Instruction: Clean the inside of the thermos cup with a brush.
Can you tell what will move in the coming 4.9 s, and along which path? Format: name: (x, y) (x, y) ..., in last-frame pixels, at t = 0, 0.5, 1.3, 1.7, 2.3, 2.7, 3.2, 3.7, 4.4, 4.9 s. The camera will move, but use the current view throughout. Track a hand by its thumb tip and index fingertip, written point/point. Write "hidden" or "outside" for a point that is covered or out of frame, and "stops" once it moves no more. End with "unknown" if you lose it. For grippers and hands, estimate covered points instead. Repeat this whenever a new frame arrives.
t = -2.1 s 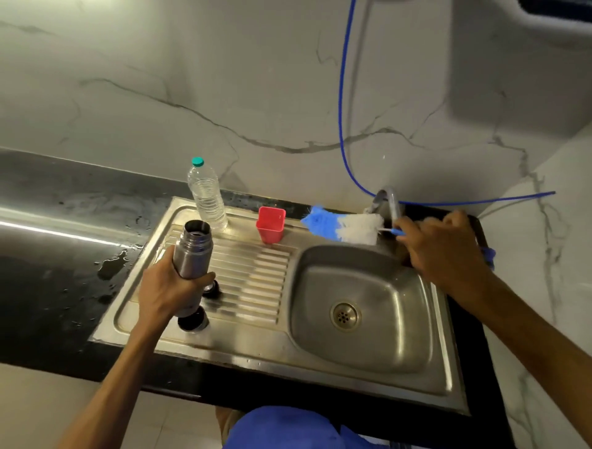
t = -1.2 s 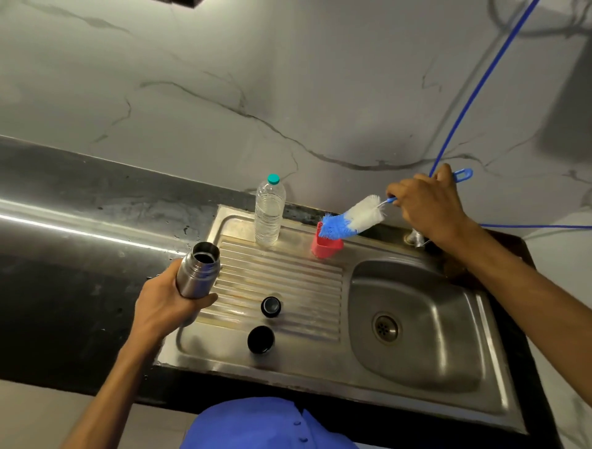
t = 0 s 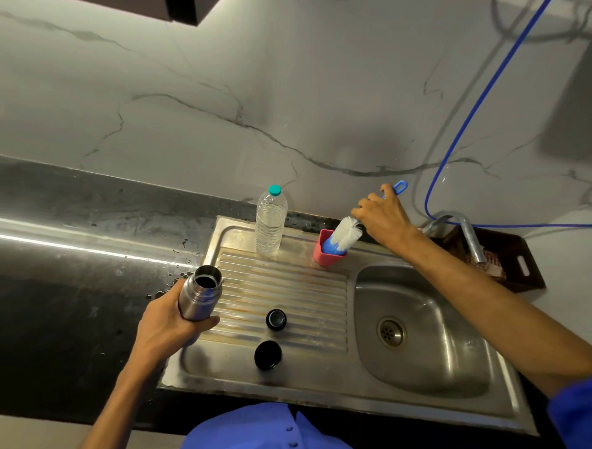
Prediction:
stainless steel thermos bottle: (198, 300) (217, 295) (444, 348) (483, 364) (462, 321) (477, 346) (449, 315) (390, 278) (369, 280) (277, 271)
blue and white bottle brush: (358, 223) (411, 230) (481, 377) (532, 369) (543, 344) (526, 322) (518, 334) (495, 360) (461, 330) (397, 261)
left hand: (218, 325)/(201, 293) (242, 319)/(218, 289) (455, 302)/(458, 310) (494, 314)/(492, 321) (490, 337)/(465, 297) (505, 350)/(481, 322) (479, 298)/(442, 282) (392, 263)/(397, 270) (349, 247)/(359, 251) (287, 236)/(263, 243)
right hand: (372, 223)/(365, 214) (430, 224)/(428, 220) (506, 398)/(476, 385) (552, 398)/(533, 383) (569, 374)/(547, 358) (539, 346)/(524, 342) (533, 358)/(517, 356) (526, 384)/(498, 366) (485, 356)/(465, 342) (414, 278)/(411, 271)

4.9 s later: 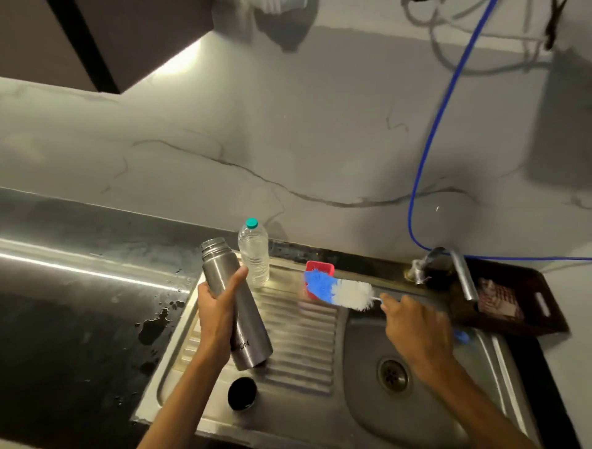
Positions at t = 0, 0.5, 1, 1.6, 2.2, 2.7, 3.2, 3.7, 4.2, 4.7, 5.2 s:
stainless steel thermos bottle: (237, 305) (227, 306) (242, 314) (416, 369) (421, 347) (416, 330) (447, 361) (446, 387) (416, 346) (364, 337) (315, 331)
blue and white bottle brush: (373, 297) (353, 274) (374, 275) (468, 373) (546, 443) (506, 404) (488, 372) (477, 378) (483, 388) (475, 418) (415, 400)
left hand: (246, 270)/(228, 277) (233, 273)/(221, 274) (247, 279)/(236, 279) (411, 314)/(416, 325) (410, 317)/(432, 323) (432, 303)/(433, 310) (444, 324)/(457, 332) (476, 344)/(442, 338) (406, 309)/(423, 316) (366, 301)/(379, 300) (313, 310)/(330, 313)
right hand: (390, 316)/(389, 308) (363, 279)/(366, 274) (395, 278)/(397, 282) (454, 399)/(480, 389) outside/(549, 439) (506, 435)/(504, 426) (491, 406)/(491, 383) (481, 413)/(478, 388) (496, 430)/(489, 404) outside/(485, 421) (434, 430)/(421, 405)

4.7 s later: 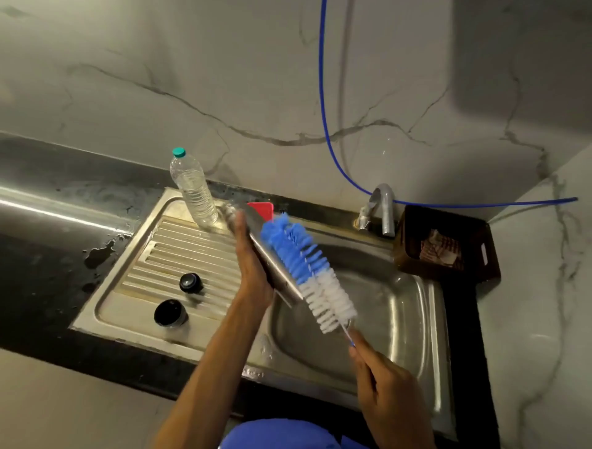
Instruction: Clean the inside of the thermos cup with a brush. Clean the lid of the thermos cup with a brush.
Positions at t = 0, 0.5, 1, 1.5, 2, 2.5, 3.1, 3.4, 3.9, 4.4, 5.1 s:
stainless steel thermos bottle: (265, 257) (219, 250) (193, 263) (103, 201) (108, 252) (120, 260) stops
blue and white bottle brush: (341, 325) (289, 308) (220, 274) (266, 232) (245, 186) (253, 182) (283, 209) (331, 247) (447, 320) (470, 325) (460, 320)
black thermos stopper: (191, 283) (191, 283) (191, 283) (191, 283) (191, 283) (191, 283) (192, 284) (210, 276) (333, 262) (340, 247) (348, 243)
left hand: (250, 214)/(282, 224) (206, 224)/(231, 233) (167, 222)/(203, 230) (95, 179)/(105, 180) (113, 264)/(101, 238) (122, 295)/(103, 263) (196, 294)/(189, 265) (218, 283)/(203, 274) (336, 280)/(340, 251) (345, 261)/(342, 244) (357, 257)/(345, 244)
right hand: (353, 356)/(350, 328) (296, 331)/(296, 314) (217, 298)/(224, 281) (274, 244)/(279, 237) (248, 181)/(253, 179) (259, 177)/(265, 178) (297, 209)/(300, 204) (349, 266)/(347, 253) (473, 353)/(472, 334) (511, 357)/(500, 329) (492, 357)/(484, 330)

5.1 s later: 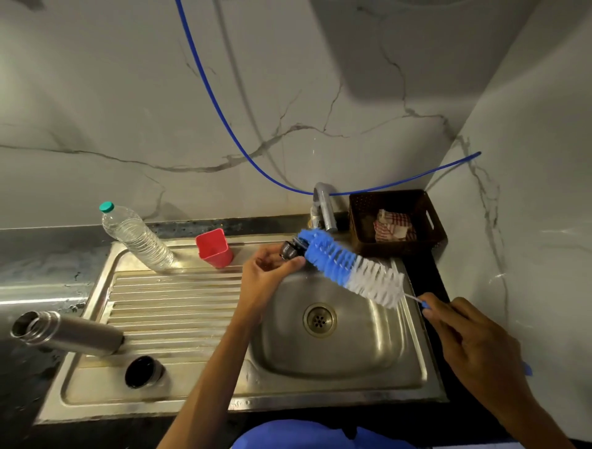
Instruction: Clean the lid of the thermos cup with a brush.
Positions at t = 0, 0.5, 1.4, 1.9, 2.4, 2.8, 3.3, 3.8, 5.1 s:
blue and white bottle brush: (403, 293) (392, 300) (375, 323) (378, 324) (369, 324) (323, 318) (277, 326) (224, 337) (201, 213)
black thermos stopper: (294, 249) (315, 263) (282, 266) (306, 293) (304, 298) (254, 279) (157, 328) (102, 391) (106, 390)
steel cup lid with black interior: (144, 372) (144, 372) (144, 372) (144, 372) (144, 372) (144, 372) (144, 372) (144, 372) (138, 293)
left hand: (300, 262)/(288, 252) (331, 273)/(310, 254) (290, 269)/(277, 261) (314, 301)/(301, 291) (304, 305)/(295, 295) (265, 296)/(243, 273) (165, 342)/(143, 326) (104, 402)/(89, 383) (148, 293)/(138, 281)
right hand: (435, 320)/(426, 296) (417, 322)/(411, 305) (396, 342)/(393, 328) (398, 354)/(398, 335) (388, 355)/(388, 334) (347, 340)/(345, 324) (295, 350)/(297, 336) (231, 356)/(242, 346) (211, 207)/(214, 207)

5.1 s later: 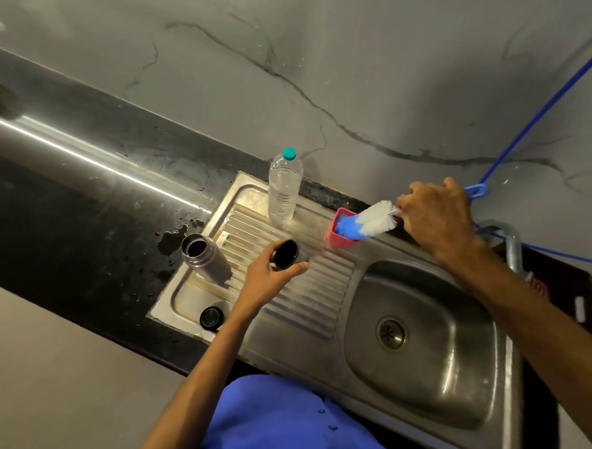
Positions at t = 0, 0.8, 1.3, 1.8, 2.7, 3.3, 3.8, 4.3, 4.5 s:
blue and white bottle brush: (395, 212) (537, 407) outside outside outside (554, 443) (534, 401) (496, 368) (469, 357)
steel cup lid with black interior: (285, 255) (411, 298) (501, 357) (469, 348) (456, 399) (468, 358) (498, 329) (430, 298) (469, 325)
left hand: (307, 266)/(291, 243) (426, 328)/(422, 294) (511, 388)/(538, 358) (468, 368)/(505, 350) (484, 411)/(473, 401) (500, 367)/(470, 358) (529, 352)/(501, 330) (465, 309)/(440, 304) (496, 350)/(466, 329)
right hand: (411, 213)/(416, 214) (566, 435)/(569, 434) outside outside outside outside (560, 429)/(547, 421) (517, 392)/(508, 387) (483, 375)/(477, 365)

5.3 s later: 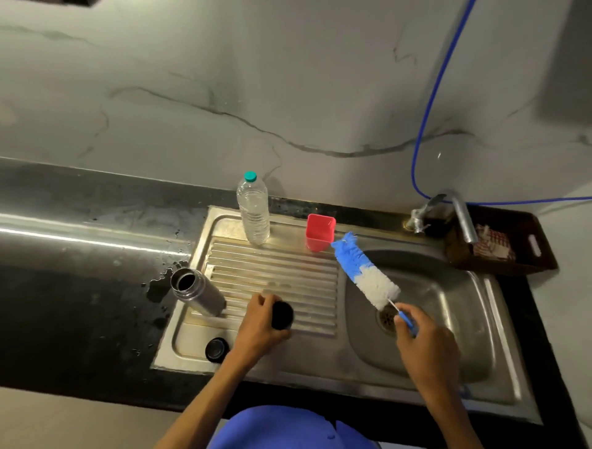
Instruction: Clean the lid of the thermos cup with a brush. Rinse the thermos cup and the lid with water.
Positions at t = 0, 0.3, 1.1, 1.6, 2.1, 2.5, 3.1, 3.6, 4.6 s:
stainless steel thermos bottle: (199, 293) (199, 293) (199, 293) (199, 293) (199, 293) (200, 284) (255, 269) (335, 282) (406, 294)
blue and white bottle brush: (388, 300) (385, 246) (341, 200) (342, 193) (338, 190) (328, 196) (321, 218) stops
steel cup lid with black interior: (280, 315) (266, 328) stops
left hand: (290, 334)/(280, 305) (272, 344)/(269, 317) (261, 349)/(257, 316) (262, 346)/(258, 314) (223, 323)/(189, 312) (226, 284)/(193, 275) (284, 277)/(259, 261) (363, 299)/(345, 272) (439, 311)/(416, 284)
right hand: (400, 319)/(400, 306) (400, 259)/(394, 248) (350, 210)/(345, 195) (353, 202)/(349, 189) (351, 206)/(347, 188) (348, 198)/(335, 190) (379, 206)/(350, 197) (456, 281)/(453, 277) (482, 294)/(475, 290)

